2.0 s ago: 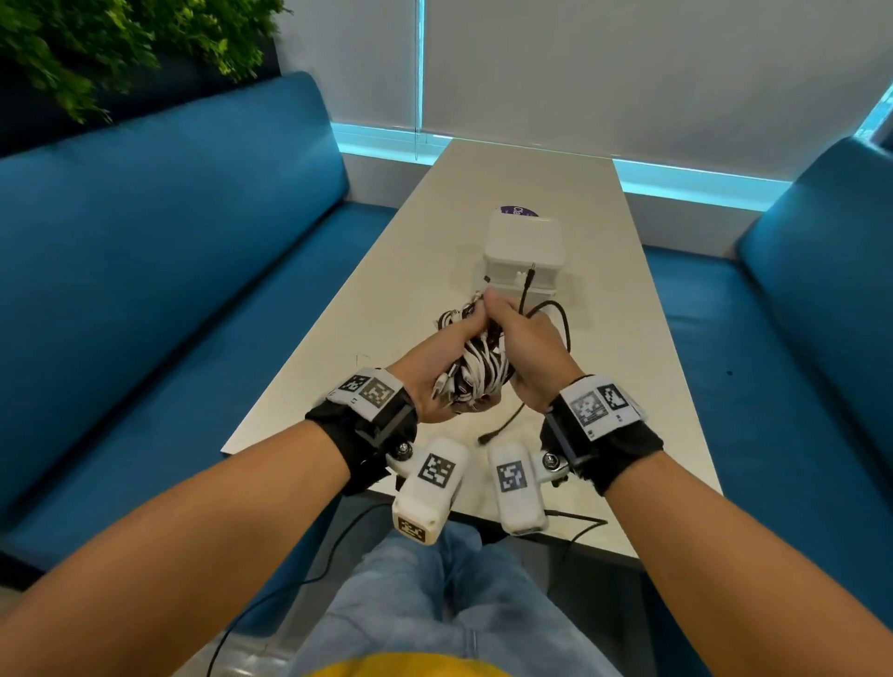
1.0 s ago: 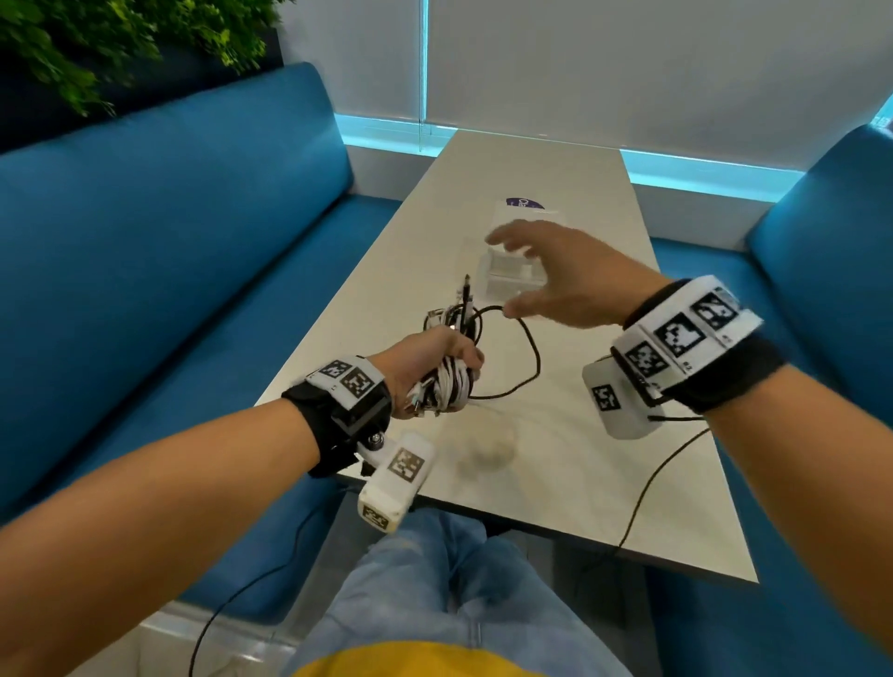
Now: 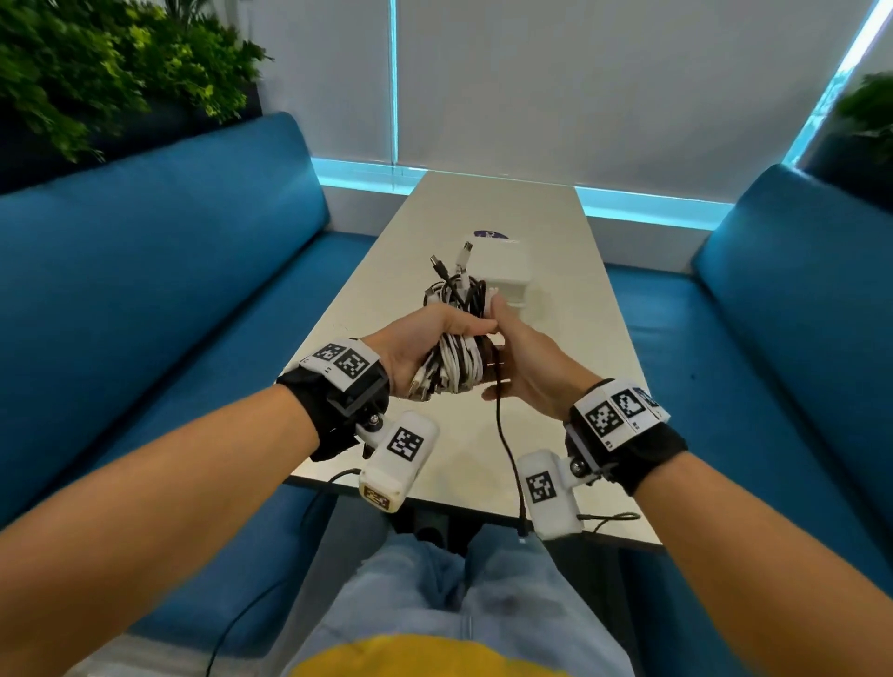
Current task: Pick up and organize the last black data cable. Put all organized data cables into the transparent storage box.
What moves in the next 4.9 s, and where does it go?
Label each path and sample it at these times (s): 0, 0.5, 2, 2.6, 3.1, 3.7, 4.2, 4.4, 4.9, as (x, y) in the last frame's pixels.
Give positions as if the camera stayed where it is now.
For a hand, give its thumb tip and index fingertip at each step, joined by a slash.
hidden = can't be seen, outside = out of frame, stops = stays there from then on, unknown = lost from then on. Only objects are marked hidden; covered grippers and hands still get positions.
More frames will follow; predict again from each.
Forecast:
bundle of black and white data cables: (456, 335) (406, 310) (463, 279) (472, 275) (459, 293) (458, 306) (480, 339) (484, 349) (502, 339)
transparent plastic drawer: (505, 297) (505, 297) (505, 297) (503, 304) (477, 336) (467, 362) (475, 343) stops
left hand: (497, 331)/(516, 338) (432, 301)/(430, 312) (478, 287)/(476, 288) (473, 291)/(476, 282) (459, 304)/(466, 293) (452, 319)/(470, 286) (468, 340)/(502, 294) (471, 361)/(508, 308) (437, 358)/(452, 331)
right hand: (491, 293)/(452, 324) (474, 370)/(464, 378) (507, 314)/(501, 317) (486, 312)/(491, 327) (514, 322)/(531, 335) (491, 359)/(510, 369) (458, 333)/(459, 337) (458, 354)/(454, 345) (498, 368)/(508, 354)

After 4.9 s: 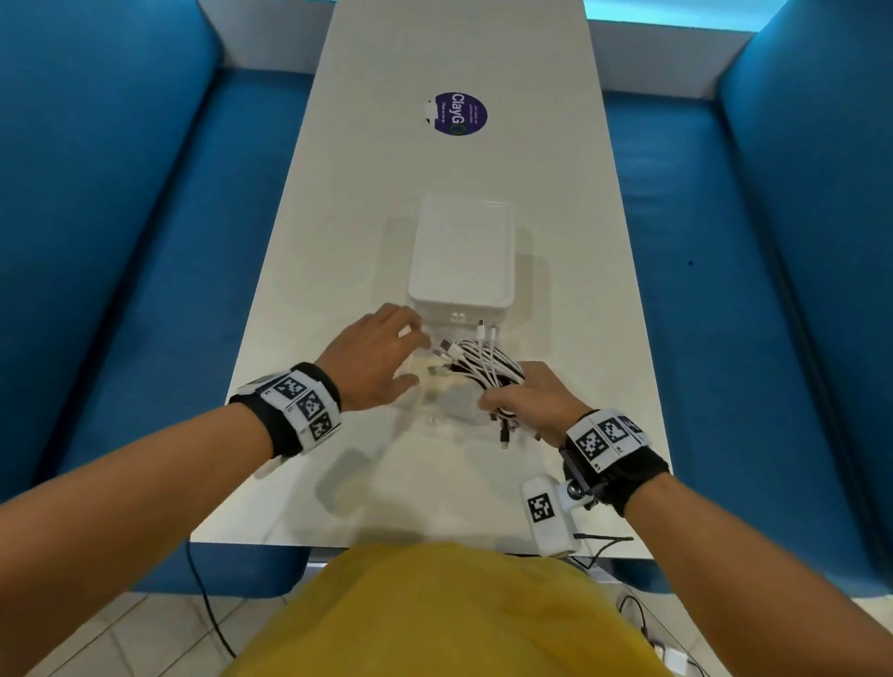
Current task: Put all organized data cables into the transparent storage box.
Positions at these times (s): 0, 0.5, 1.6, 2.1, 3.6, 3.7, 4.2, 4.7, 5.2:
bundle of black and white data cables: (490, 370) (480, 373) (484, 375) (467, 357) (466, 367) (456, 381) (447, 379) (450, 377) (454, 372)
white-topped storage box: (462, 258) (462, 258) (482, 232) (452, 253) (444, 260) (442, 260) (439, 265) (434, 273) (439, 272)
transparent plastic drawer: (459, 387) (448, 383) (451, 403) stops
left hand: (411, 383)/(424, 340) (408, 341)/(424, 326) (432, 268)/(465, 240) (459, 310)/(462, 273) (437, 311)/(451, 282) (438, 311)/(452, 282) (407, 339)/(436, 269) (427, 339)/(430, 284) (402, 342)/(431, 284)
right hand: (485, 407)/(498, 401) (477, 410)/(488, 402) (483, 407)/(494, 393) (479, 382)/(483, 368) (486, 392)/(491, 370) (472, 408)/(478, 383) (458, 412)/(470, 376) (461, 418)/(475, 379) (463, 408)/(481, 374)

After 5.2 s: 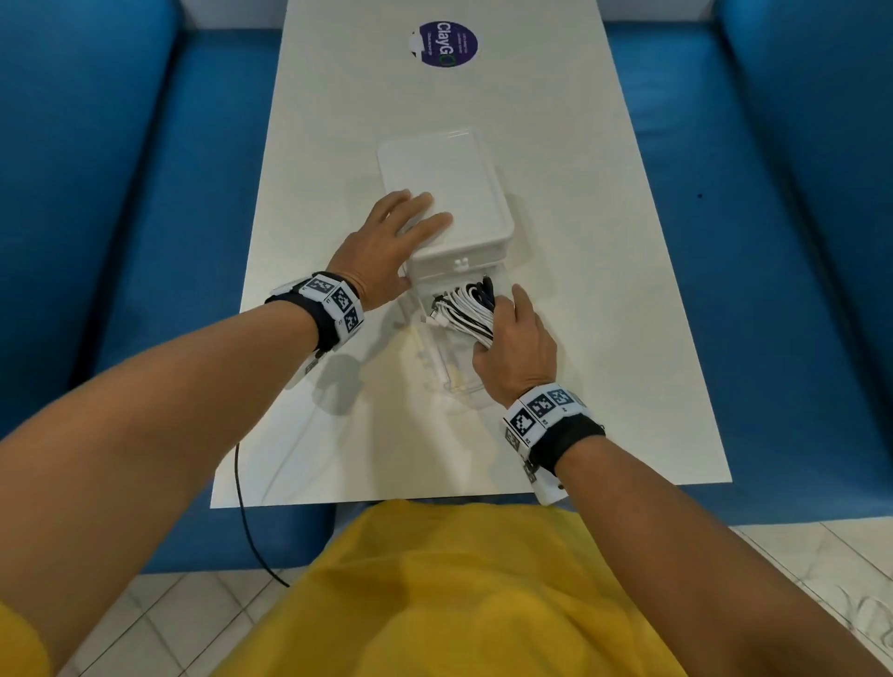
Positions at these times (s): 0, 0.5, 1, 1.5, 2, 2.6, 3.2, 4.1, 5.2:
bundle of black and white data cables: (470, 313) (478, 302) (524, 316) (534, 345) (545, 348) (547, 351) (548, 338) (533, 338) (510, 333)
white-topped storage box: (446, 201) (447, 203) (462, 211) (463, 213) (470, 215) (475, 217) (476, 212) (506, 217) (504, 211)
transparent plastic drawer: (462, 336) (462, 336) (462, 336) (462, 336) (462, 336) (462, 336) (462, 336) (522, 339) (517, 342)
left hand: (412, 287)/(438, 218) (416, 288)/(441, 223) (426, 293)/(457, 229) (425, 297)/(459, 236) (431, 299)/(464, 239) (437, 301)/(470, 242) (442, 297)/(477, 233) (492, 354)/(478, 300) (486, 328)/(503, 286)
right hand: (483, 350)/(499, 312) (487, 341)/(508, 306) (523, 348)/(536, 331) (538, 379)/(551, 367) (546, 383)/(553, 369) (551, 388)/(559, 380) (549, 374)/(557, 368) (547, 365)/(557, 352) (480, 361)/(536, 328)

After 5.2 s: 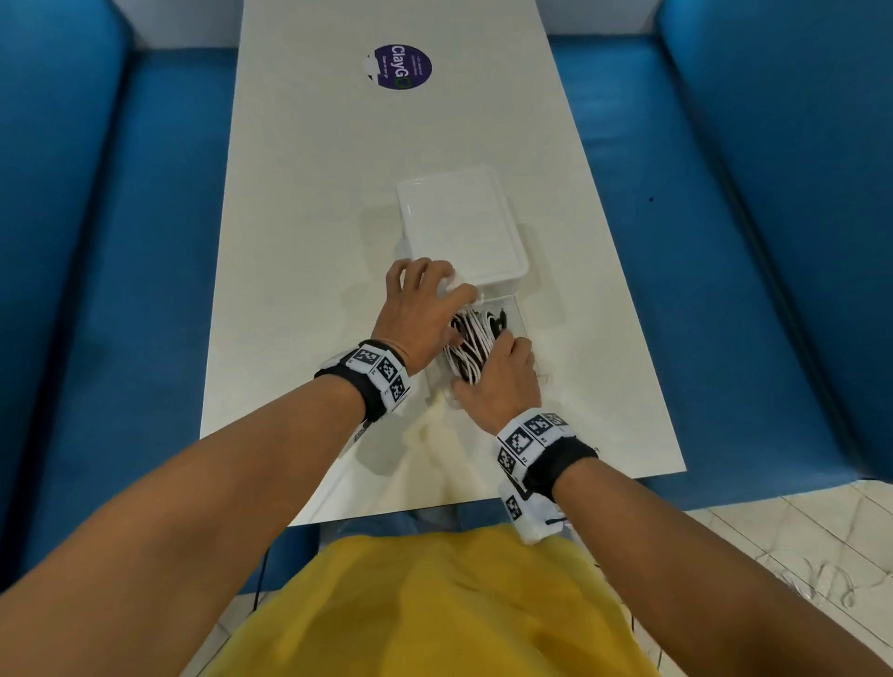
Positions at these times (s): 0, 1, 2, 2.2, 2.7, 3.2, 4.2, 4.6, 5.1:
bundle of black and white data cables: (476, 346) (482, 344) (478, 343) (479, 334) (489, 330) (492, 322) (484, 316) (480, 306) (473, 298)
white-topped storage box: (462, 232) (464, 232) (463, 231) (461, 227) (458, 228) (458, 228) (464, 224) (456, 219) (451, 213)
transparent plastic drawer: (484, 355) (484, 355) (484, 355) (484, 355) (491, 342) (490, 332) (484, 326) (481, 315) (474, 308)
left hand: (453, 343)/(466, 302) (477, 349)/(468, 273) (450, 317)/(469, 264) (447, 288)/(468, 261) (450, 303)/(468, 263) (454, 304)/(463, 263) (471, 359)/(468, 268) (472, 352)/(466, 261) (461, 335)/(462, 261)
right hand: (449, 375)/(500, 339) (480, 362)/(478, 318) (448, 407)/(454, 339) (446, 392)/(452, 328) (454, 395)/(462, 339) (453, 383)/(456, 327) (450, 351)/(465, 309) (460, 357)/(464, 309) (508, 336)/(501, 289)

